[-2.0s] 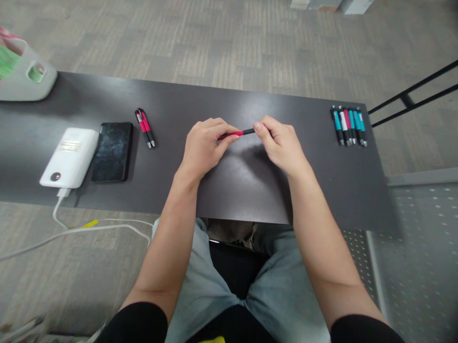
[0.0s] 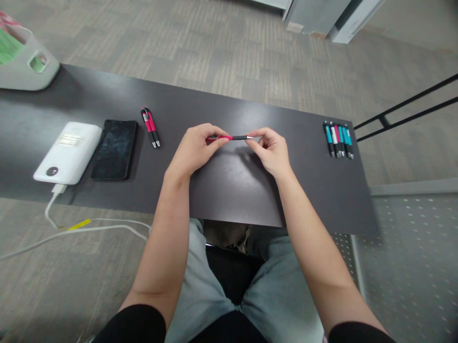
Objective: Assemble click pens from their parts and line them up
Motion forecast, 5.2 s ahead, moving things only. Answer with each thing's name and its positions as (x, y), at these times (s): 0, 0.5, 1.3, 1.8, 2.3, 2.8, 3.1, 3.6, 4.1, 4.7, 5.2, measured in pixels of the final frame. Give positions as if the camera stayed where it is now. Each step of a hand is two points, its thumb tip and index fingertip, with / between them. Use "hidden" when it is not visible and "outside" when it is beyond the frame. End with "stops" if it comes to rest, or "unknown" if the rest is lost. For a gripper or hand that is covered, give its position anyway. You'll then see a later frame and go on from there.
red click pen with black grip: (230, 138) (232, 141) (236, 140) (236, 140) (240, 139) (239, 140) (240, 138) (253, 136) (334, 138) (331, 136) (330, 136)
left hand: (229, 140)/(228, 143) (232, 143)/(232, 143) (237, 142)/(235, 143) (236, 141)/(235, 145) (237, 138)/(235, 148) (238, 142)/(236, 145) (239, 139)/(237, 143) (236, 137)/(231, 119) (232, 137)/(231, 134) stops
right hand: (240, 138)/(245, 139) (245, 133)/(251, 151) (251, 132)/(255, 148) (250, 133)/(255, 147) (255, 128)/(257, 144) (254, 129)/(260, 146) (256, 127)/(259, 146) (261, 136)/(267, 136) (334, 147)/(339, 146) (326, 150)/(329, 151) (323, 151)/(330, 151)

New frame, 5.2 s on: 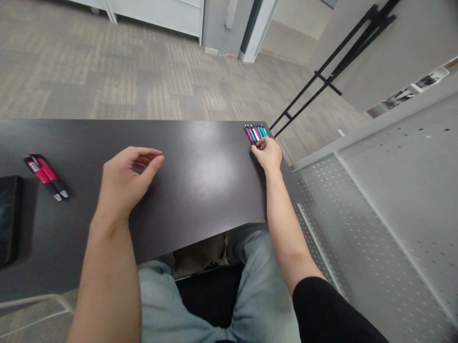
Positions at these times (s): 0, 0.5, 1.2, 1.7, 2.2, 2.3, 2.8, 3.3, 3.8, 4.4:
red click pen barrel: (51, 175) (51, 175) (62, 165) (167, 157) (193, 156) (193, 160) (189, 158) (194, 160) (190, 159) (211, 147)
left hand: (159, 160)/(160, 158) (133, 153)/(135, 150) (79, 179)/(68, 181) (162, 161)/(159, 161) (181, 145)/(186, 143) (177, 143)/(185, 140) (170, 135)/(177, 144) (173, 136)/(175, 142) (171, 136)/(173, 143) (172, 166)/(173, 165)
right hand: (254, 148)/(257, 147) (247, 146)/(250, 144) (211, 158)/(215, 157) (203, 159)/(204, 144) (190, 157)/(190, 168) (188, 155)/(188, 173) (175, 159)/(186, 169) (180, 159)/(185, 157) (180, 157)/(184, 160) (201, 143)/(204, 146)

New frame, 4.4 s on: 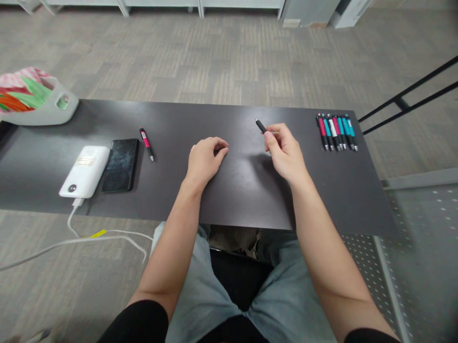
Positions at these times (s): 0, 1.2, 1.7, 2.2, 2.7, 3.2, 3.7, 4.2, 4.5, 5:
red click pen barrel: (270, 136) (235, 144) (239, 147) (238, 145) (238, 146) (238, 146) (247, 150) (274, 143) stops
black pen grip section: hidden hidden hidden hidden hidden hidden (218, 133) (214, 133) (227, 137) (233, 150)
thin white ink refill: hidden hidden hidden hidden hidden hidden (234, 141) (261, 133) stops
left hand: (225, 150)/(227, 150) (237, 118)/(232, 135) (239, 120)/(228, 133) (242, 121)/(228, 133) (240, 120)/(227, 133) (241, 119)/(227, 133) (228, 113)/(219, 127) (225, 117)/(213, 121) (242, 144)/(228, 128) (236, 157)/(237, 139)

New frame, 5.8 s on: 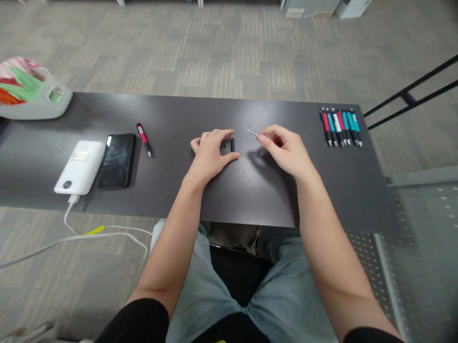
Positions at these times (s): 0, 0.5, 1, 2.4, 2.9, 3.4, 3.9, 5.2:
small pen spring: (253, 133) (243, 138) (238, 134) (241, 145) (238, 145) (234, 147) stops
thin white ink refill: (255, 135) (248, 140) (248, 138) (254, 128) (255, 129) (254, 130) (253, 131) (248, 143)
left hand: (235, 154)/(236, 134) (245, 140)/(243, 143) (240, 131)/(236, 135) (238, 152)/(246, 145) (236, 151)/(241, 144) (228, 156)/(229, 136) (233, 154)/(231, 137) (242, 153)/(244, 155)
right hand: (252, 138)/(258, 142) (243, 143)/(250, 147) (244, 141)/(253, 146) (252, 132)/(258, 138) (252, 133)/(258, 138) (253, 134)/(257, 138) (250, 136)/(255, 139) (249, 144)/(253, 144)

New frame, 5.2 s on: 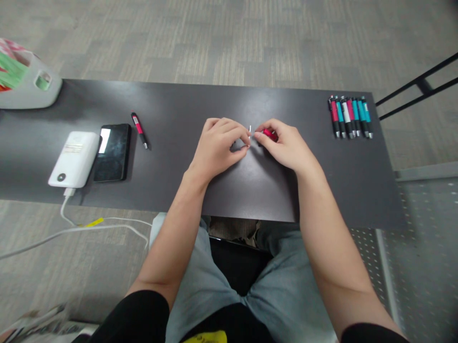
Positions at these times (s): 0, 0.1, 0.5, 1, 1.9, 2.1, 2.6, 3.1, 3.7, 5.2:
red click pen barrel: (269, 134) (268, 134) (267, 138) (259, 143) (262, 140) (262, 141) (262, 138) (264, 136) (278, 127) (249, 144)
thin white ink refill: (250, 134) (249, 134) (249, 142) (242, 142) stops
left hand: (243, 145)/(245, 147) (244, 151)/(246, 152) (222, 134)/(230, 130) (215, 130)/(221, 124) (218, 131)/(225, 127) (218, 132)/(224, 127) (221, 131)/(226, 128) (237, 142)/(241, 137) (250, 141)/(258, 146) (229, 126)/(234, 121)
right hand: (251, 135)/(255, 136) (250, 138)/(254, 138) (246, 152)/(247, 139) (237, 157)/(238, 143) (255, 142)/(251, 142) (255, 145)/(248, 143) (252, 144)/(254, 136) (261, 142)/(261, 133) (263, 129)/(266, 120) (252, 141)/(247, 127)

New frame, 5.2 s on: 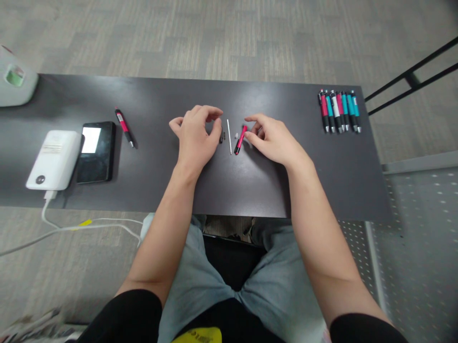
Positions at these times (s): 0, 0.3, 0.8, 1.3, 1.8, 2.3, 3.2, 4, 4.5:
red click pen barrel: (240, 140) (241, 139) (244, 135) (251, 125) (263, 105) (251, 118) (251, 124) (221, 111) (227, 115)
thin white ink refill: (230, 136) (230, 136) (230, 136) (230, 136) (230, 136) (230, 136) (230, 136) (230, 134) (260, 136)
small gray click mechanism piece: (236, 135) (236, 135) (236, 135) (237, 132) (232, 117) (231, 115) (237, 124) hidden hidden
left hand: (218, 122)/(224, 117) (221, 124)/(226, 119) (221, 127)/(226, 121) (234, 133)/(238, 133) (230, 118)/(230, 118) (231, 114)/(228, 114) (243, 123)/(233, 125) (228, 108)/(227, 107) (234, 114)/(232, 115)
right hand: (243, 137)/(238, 123) (239, 144)/(238, 126) (236, 150)/(239, 120) (241, 146)/(244, 112) (252, 125)/(259, 95) (240, 124)/(248, 115) (238, 130)/(243, 125) (225, 147)/(231, 143) (269, 146)/(268, 150)

